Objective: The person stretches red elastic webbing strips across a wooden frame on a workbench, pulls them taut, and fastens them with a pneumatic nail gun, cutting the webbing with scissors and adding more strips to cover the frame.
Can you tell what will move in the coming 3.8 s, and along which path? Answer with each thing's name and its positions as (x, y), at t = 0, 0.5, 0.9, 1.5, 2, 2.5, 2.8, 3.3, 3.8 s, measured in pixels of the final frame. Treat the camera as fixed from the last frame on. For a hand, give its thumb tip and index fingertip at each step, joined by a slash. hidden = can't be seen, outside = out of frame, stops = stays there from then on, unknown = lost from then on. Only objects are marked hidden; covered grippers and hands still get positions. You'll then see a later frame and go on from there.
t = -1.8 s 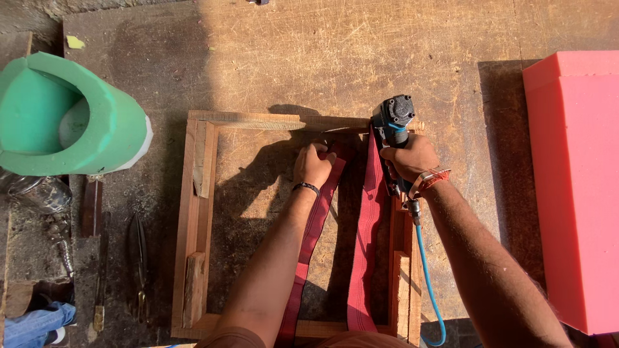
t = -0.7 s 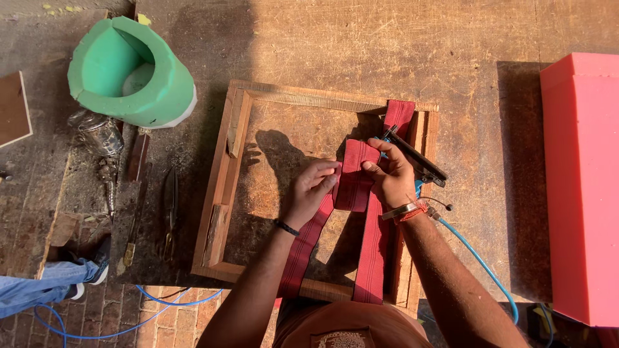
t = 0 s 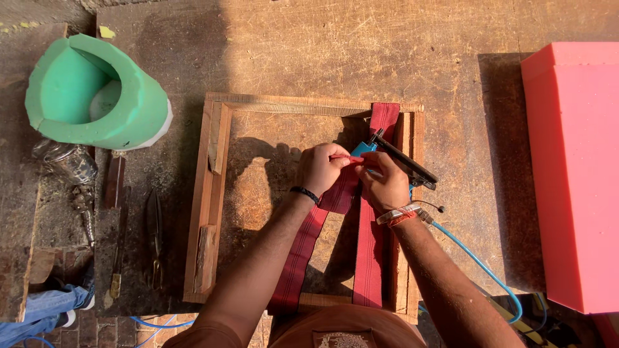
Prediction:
blue pneumatic nail gun: (395, 160) (386, 165) (414, 132) (396, 115) (392, 116) (378, 117) (370, 117) (429, 151) (442, 185)
long red webbing strip: (319, 213) (319, 201) (323, 200) (326, 202) (328, 204) (323, 202) (320, 204) (320, 204) (321, 190)
left hand: (347, 159)/(346, 156) (355, 111)/(353, 106) (353, 108)/(356, 111) (360, 112)/(356, 110) (359, 112)/(355, 110) (342, 112)/(345, 109) (331, 101)/(343, 97) (339, 161)/(319, 138) (300, 209)/(289, 200)
right hand: (359, 173)/(365, 161) (379, 192)/(380, 150) (397, 150)/(415, 134) (383, 128)/(389, 132) (380, 128)/(385, 133) (369, 128)/(374, 137) (361, 129)/(367, 138) (414, 162)/(428, 145) (420, 203)/(436, 182)

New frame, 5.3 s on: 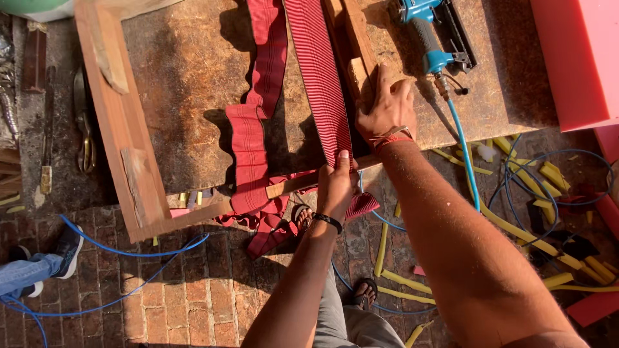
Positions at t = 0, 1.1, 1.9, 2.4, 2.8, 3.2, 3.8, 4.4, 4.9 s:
wooden frame: (232, 82) (244, 93) (230, 63) (225, 39) (224, 44) (225, 43) (230, 42) (225, 32) (229, 44)
short red webbing strip: (321, 77) (306, 76) (308, 61) (308, 41) (318, 36) (318, 11) (321, 45) (319, 41) (324, 60)
left hand: (346, 149)/(356, 174) (343, 184)/(341, 189) (324, 179)/(304, 200) (305, 130)/(295, 127) (328, 57)/(319, 66) (343, 101)/(357, 112) (349, 160)/(355, 176) (346, 168)/(346, 170) (349, 174)/(346, 185)
right hand: (360, 107)/(390, 64) (365, 110)/(405, 85) (350, 105)/(358, 88) (351, 111)/(356, 69) (349, 94)/(362, 69) (355, 101)/(361, 49) (348, 88)/(364, 48) (343, 146)/(378, 114) (342, 167)/(388, 123)

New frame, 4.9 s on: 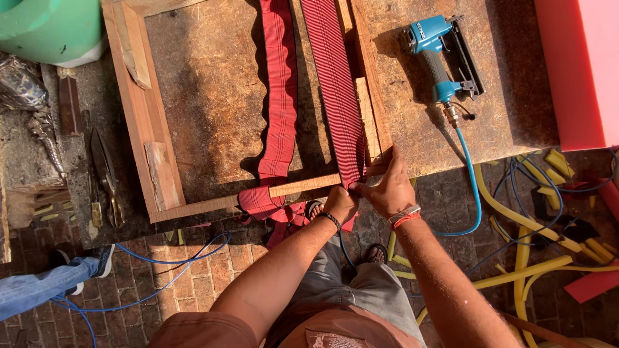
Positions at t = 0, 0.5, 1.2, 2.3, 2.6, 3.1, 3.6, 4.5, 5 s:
blue pneumatic nail gun: (441, 58) (441, 58) (441, 58) (433, 37) (439, 129) (398, 197) (379, 200) (362, 105) (351, 103)
wooden frame: (250, 89) (246, 77) (239, 87) stops
short red webbing strip: (335, 82) (334, 73) (329, 61) (328, 67) (333, 81) (338, 89) (341, 92) (300, 46) (300, 46)
long red webbing strip: (281, 92) (281, 92) (281, 92) (281, 92) (281, 92) (281, 92) (281, 92) (281, 92) (295, 68)
left hand: (361, 187)/(358, 196) (358, 174)/(359, 180) (359, 169)/(365, 179) (360, 169)/(346, 187) (366, 175)/(356, 188) (371, 178)/(370, 197) (373, 181)/(371, 194) (332, 193)/(330, 184) (299, 63)/(279, 67)
right hand: (356, 187)/(398, 145) (375, 168)/(388, 118) (367, 164)/(341, 99) (423, 76)/(446, 24) (422, 143)/(429, 130) (396, 209)/(401, 214) (382, 212)/(395, 215) (377, 137)/(376, 97) (341, 178)/(346, 129)

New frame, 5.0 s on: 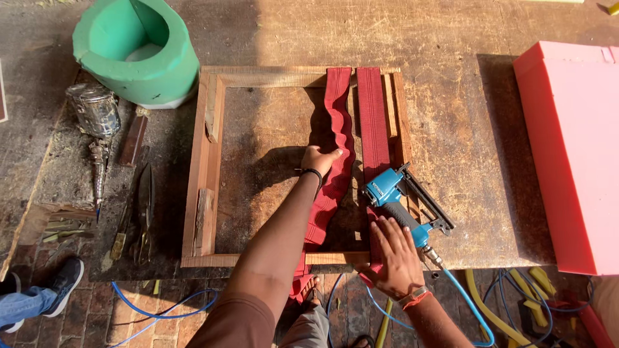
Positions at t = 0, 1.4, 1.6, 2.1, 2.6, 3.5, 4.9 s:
blue pneumatic nail gun: (402, 205) (402, 205) (402, 205) (402, 205) (402, 190) (389, 296) (363, 294)
long red webbing strip: (340, 159) (335, 167) (334, 166) (328, 155) (339, 164) (349, 185) (357, 180)
left hand: (339, 154)/(319, 152) (349, 239)/(353, 255) (353, 241)/(354, 260) (344, 243)/(344, 250) (356, 258)/(352, 274) (365, 264)/(365, 275) (363, 279)/(363, 286)
right hand: (365, 262)/(377, 219) (359, 240)/(363, 192) (360, 243)/(364, 193) (350, 256)/(364, 197) (383, 206)/(412, 175) (385, 301)/(394, 303) (372, 288)/(377, 293)

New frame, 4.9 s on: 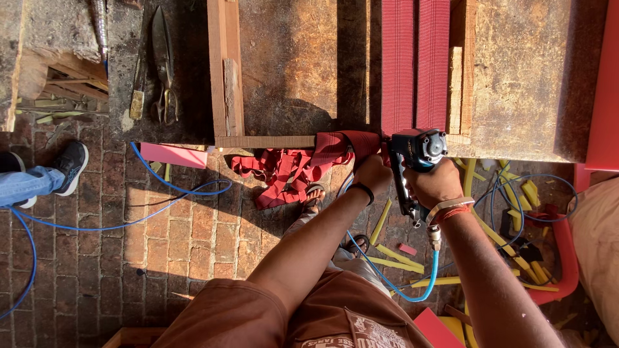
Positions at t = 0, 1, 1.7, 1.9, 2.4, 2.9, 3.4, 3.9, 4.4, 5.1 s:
blue pneumatic nail gun: (414, 164) (407, 160) (458, 17) outside (402, 3) (404, 2) (407, 3) (412, 4) (402, 6) (418, 11)
wooden frame: (340, 43) (340, 43) (340, 43) (340, 43) (340, 43) (340, 43) (340, 43) (340, 43) (315, 29) (322, 42)
long red webbing strip: (398, 63) (390, 40) (360, 30) (351, 39) (354, 32) (365, 37) (392, 44) (387, 37) (366, 47) (366, 47)
left hand: (388, 169)/(387, 176) (365, 180)/(362, 172) (361, 133)/(343, 148) (354, 166)/(340, 166) (297, 108)/(265, 114) (297, 119)/(273, 122) (259, 208)/(249, 207) (350, 133)/(343, 108) (292, 157)/(297, 143) (297, 183)/(299, 177)
right hand: (406, 171)/(410, 177) (400, 168)/(410, 175) (440, 52)/(432, 24) (396, 35)/(384, 9) (387, 40)/(381, 6) (389, 40)/(382, 8) (390, 39)/(384, 5) (397, 40)/(388, 4) (393, 39)/(370, 17) (331, 82)/(327, 75)

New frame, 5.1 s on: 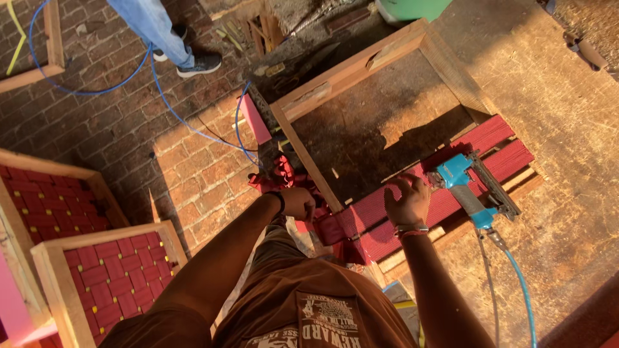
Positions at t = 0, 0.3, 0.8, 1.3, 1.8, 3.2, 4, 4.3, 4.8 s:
short red webbing strip: (440, 205) (440, 205) (440, 205) (440, 205) (440, 205) (431, 216) (434, 222) stops
long red webbing strip: (426, 176) (426, 176) (426, 176) (426, 176) (426, 176) (426, 176) (426, 176) (426, 176) (396, 207)
large brass-handled scissors: (308, 77) (308, 77) (317, 88) (351, 173) (393, 312) (384, 282) (380, 278) (380, 280) (390, 297)
left hand: (303, 221)/(309, 220) (298, 129)/(298, 128) (312, 104)/(314, 91) (349, 198)/(338, 202) (358, 276)/(357, 264) (357, 260)/(349, 242) (359, 268)/(352, 252) (355, 270)/(352, 249) (351, 245)/(348, 232)
right hand: (388, 189)/(389, 182) (357, 184)/(359, 177) (353, 216)/(360, 212) (315, 227)/(321, 212) outside (386, 314)/(391, 320) (384, 312)/(385, 318) (381, 317)/(387, 323) (393, 338)/(400, 343)

